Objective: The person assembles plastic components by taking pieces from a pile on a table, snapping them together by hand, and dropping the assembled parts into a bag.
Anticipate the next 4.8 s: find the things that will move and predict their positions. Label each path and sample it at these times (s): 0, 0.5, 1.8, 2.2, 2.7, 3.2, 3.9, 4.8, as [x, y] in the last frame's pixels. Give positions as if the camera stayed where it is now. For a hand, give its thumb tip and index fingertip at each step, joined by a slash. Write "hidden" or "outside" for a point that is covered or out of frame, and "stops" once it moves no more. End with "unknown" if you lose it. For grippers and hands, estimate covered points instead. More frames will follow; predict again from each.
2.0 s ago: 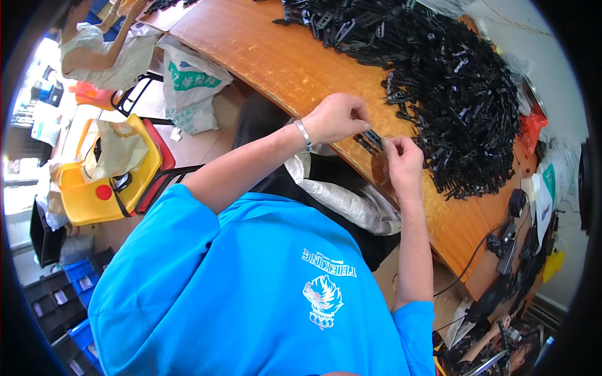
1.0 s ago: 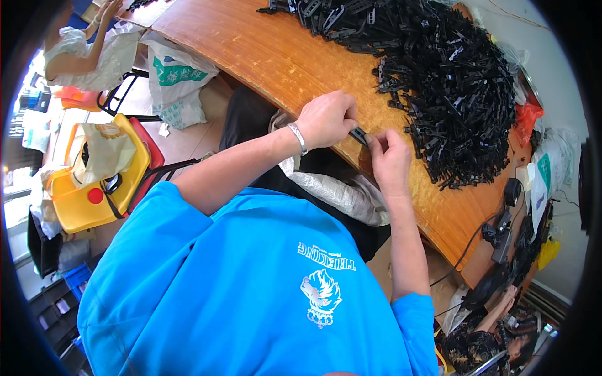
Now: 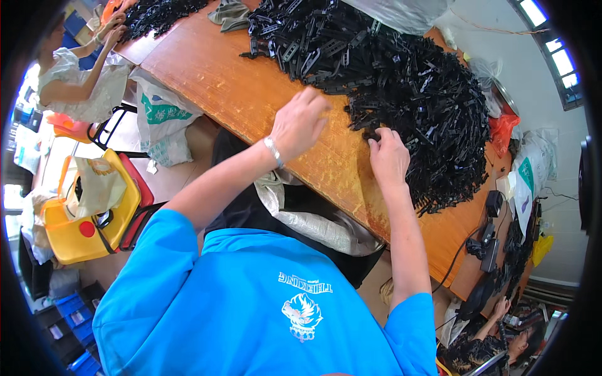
black slotted plastic piece: hidden [338, 95] [331, 163] [330, 164] [328, 170] [310, 209] hidden hidden
black forked plastic clip: [373, 135] [368, 135] [328, 166] [327, 168] [327, 173] [310, 210] hidden hidden
black forked plastic clip: hidden [343, 141] [343, 141] [343, 141] [343, 141] [343, 141] [340, 152] [332, 155]
black slotted plastic piece: hidden hidden hidden hidden hidden hidden [322, 74] [332, 143]
left hand: [323, 117]/[326, 107] [329, 99]/[328, 94] [324, 152]/[316, 150] [322, 151]/[315, 149] [321, 163]/[316, 154] [299, 206]/[295, 199] [322, 91]/[326, 84] [337, 135]/[330, 137]
right hand: [371, 140]/[378, 132] [372, 145]/[375, 136] [338, 163]/[343, 168] [335, 166]/[341, 172] [335, 170]/[342, 173] [337, 173]/[343, 175] [344, 155]/[346, 152] [347, 145]/[349, 138]

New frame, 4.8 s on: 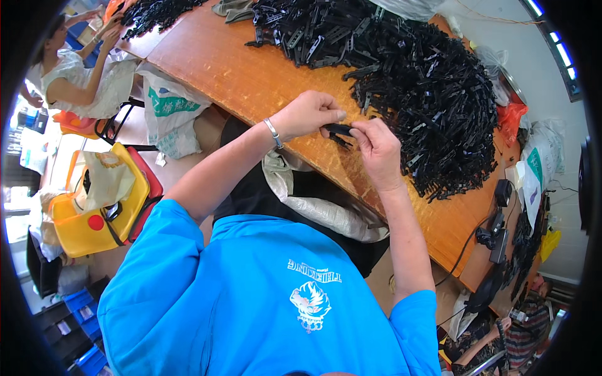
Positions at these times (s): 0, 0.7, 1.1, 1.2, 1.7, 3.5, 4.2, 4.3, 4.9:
black forked plastic clip: [340, 141] [339, 142] [341, 143] [339, 142] [335, 161] hidden hidden hidden hidden
black slotted plastic piece: [340, 129] [342, 138] [344, 139] [341, 138] [337, 158] hidden hidden hidden hidden
black slotted plastic piece: hidden hidden hidden hidden hidden [341, 110] [349, 125] stops
left hand: [345, 120]/[337, 123] [336, 127]/[328, 126] [337, 129]/[328, 126] [334, 128]/[325, 127] [327, 149]/[318, 144] [340, 120]/[333, 118] [336, 132]/[345, 116] [339, 129]/[346, 116] [337, 117]/[331, 114]
right hand: [354, 130]/[356, 123] [348, 137]/[353, 144] [348, 139]/[355, 145] [347, 139]/[354, 144] [344, 155]/[353, 160] [336, 129]/[343, 116] [366, 120]/[368, 113] [363, 119]/[362, 120] [349, 122]/[354, 129]

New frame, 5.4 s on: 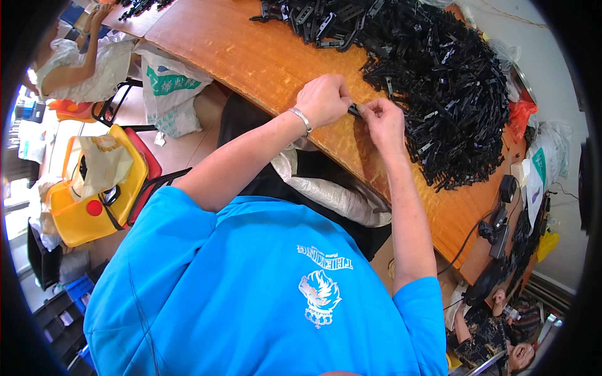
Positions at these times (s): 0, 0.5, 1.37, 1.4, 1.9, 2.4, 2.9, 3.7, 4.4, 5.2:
black slotted plastic piece: hidden hidden hidden hidden hidden hidden [364, 79] [338, 101] [347, 111] [345, 115]
black forked plastic clip: hidden hidden hidden hidden hidden [374, 105] [365, 114] [350, 120] [339, 119] [342, 119]
left hand: [346, 100]/[339, 98] [350, 100]/[343, 99] [346, 103]/[340, 100] [345, 103]/[339, 100] [306, 159]/[307, 152] [350, 106]/[351, 101] [354, 81]/[354, 75] [329, 106]/[328, 102] [341, 90]/[337, 89] [335, 104]/[326, 101]
right hand: [357, 106]/[364, 112] [361, 106]/[363, 111] [361, 110]/[369, 111] [361, 110]/[369, 112] [373, 91]/[382, 80] [381, 112]/[378, 103] [374, 116]/[374, 112] [349, 124]/[356, 119] [356, 113]/[351, 111] [351, 116]/[355, 122]

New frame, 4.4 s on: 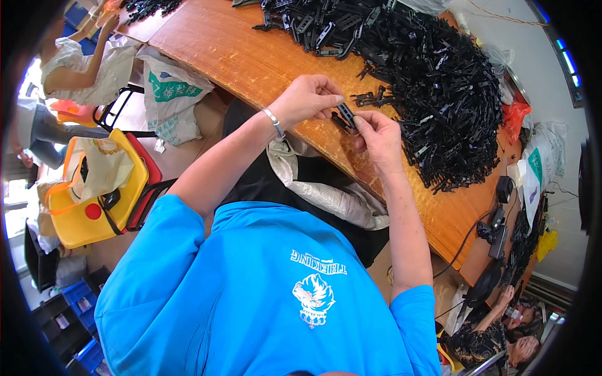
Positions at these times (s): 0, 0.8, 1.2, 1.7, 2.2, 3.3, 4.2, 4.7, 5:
black slotted plastic piece: [347, 116] [345, 120] [346, 121] [348, 122] [347, 121] [345, 134] [314, 172] hidden hidden
black forked plastic clip: [340, 123] [342, 124] [343, 124] [345, 126] [346, 125] [344, 137] [314, 175] hidden hidden
left hand: [342, 95]/[337, 94] [335, 109]/[327, 106] [336, 110]/[329, 105] [338, 110]/[331, 108] [338, 110]/[331, 107] [340, 138]/[344, 126] [310, 175]/[309, 167] [328, 84]/[328, 81] [329, 59]/[332, 54]
right hand: [356, 117]/[351, 116] [350, 120]/[355, 126] [353, 122]/[357, 127] [356, 122]/[357, 127] [355, 123]/[360, 125] [349, 143]/[354, 131] [341, 134]/[345, 132] [349, 115]/[352, 113] [340, 120]/[341, 113]

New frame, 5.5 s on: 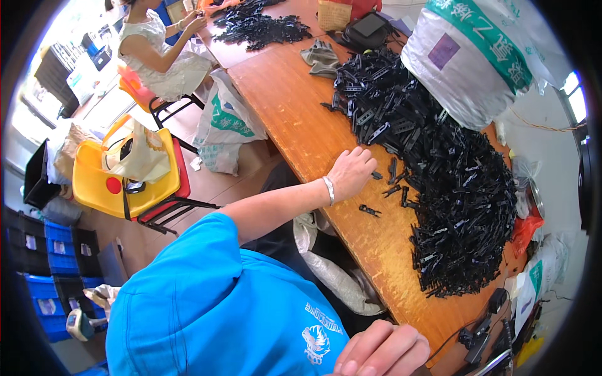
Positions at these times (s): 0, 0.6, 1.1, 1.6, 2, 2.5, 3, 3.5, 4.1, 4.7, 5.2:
black slotted plastic piece: [373, 174] [366, 173] [371, 211] [384, 210] [378, 210] [376, 210] [373, 212] hidden hidden hidden hidden
black slotted plastic piece: [392, 169] [392, 169] [392, 169] [392, 169] [392, 169] [392, 169] [392, 169] [392, 169] [396, 174] [380, 188] [374, 195]
black forked plastic clip: [404, 196] [404, 196] [404, 196] [404, 196] [404, 196] [404, 196] [404, 196] [404, 196] [404, 196] [378, 219] [376, 222]
left hand: [368, 177]/[369, 168] [362, 174]/[361, 167] [377, 203]/[377, 205] [359, 208]/[366, 199] [374, 202]/[373, 192] [373, 197]/[368, 193] [369, 199]/[364, 194] [326, 237]/[325, 233] [390, 171]/[396, 168] [379, 189]/[379, 177] [381, 191]/[371, 187]
right hand: outside/[380, 375] outside/[395, 363] [384, 218]/[387, 213] [391, 218]/[388, 220] [383, 214]/[382, 216] [382, 213]/[382, 218] [378, 214]/[381, 221] [376, 235]/[378, 236] [412, 198]/[415, 194] [379, 216]/[382, 218] [388, 212]/[395, 210]

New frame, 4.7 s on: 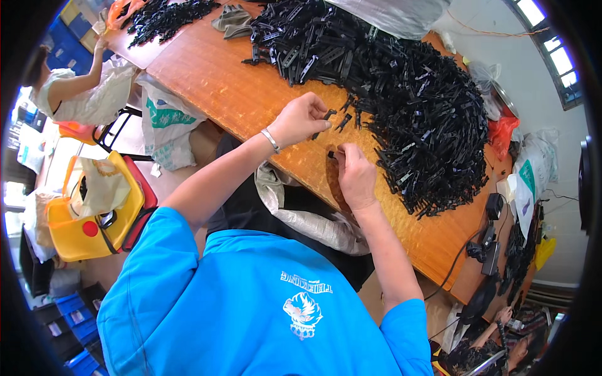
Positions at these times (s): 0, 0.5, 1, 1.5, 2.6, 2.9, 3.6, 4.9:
black slotted plastic piece: [323, 122] [318, 129] [341, 157] [340, 158] hidden hidden hidden hidden
black forked plastic clip: [343, 122] [343, 122] [343, 122] [343, 122] [343, 122] [339, 133] [326, 161] [326, 162]
black slotted plastic piece: hidden hidden hidden hidden hidden hidden [359, 123] [332, 158]
left hand: [327, 124]/[323, 113] [328, 125]/[318, 125] [336, 144]/[330, 144] [334, 147]/[327, 146] [291, 189]/[292, 186] [342, 112]/[345, 107] [346, 113]/[350, 109] [329, 148]/[323, 143]
right hand: [336, 152]/[340, 153] [343, 145]/[350, 140] [349, 156]/[348, 160] [346, 156]/[349, 161] [335, 127]/[350, 128] [340, 137]/[346, 135] [362, 145]/[371, 132] [335, 157]/[342, 164]

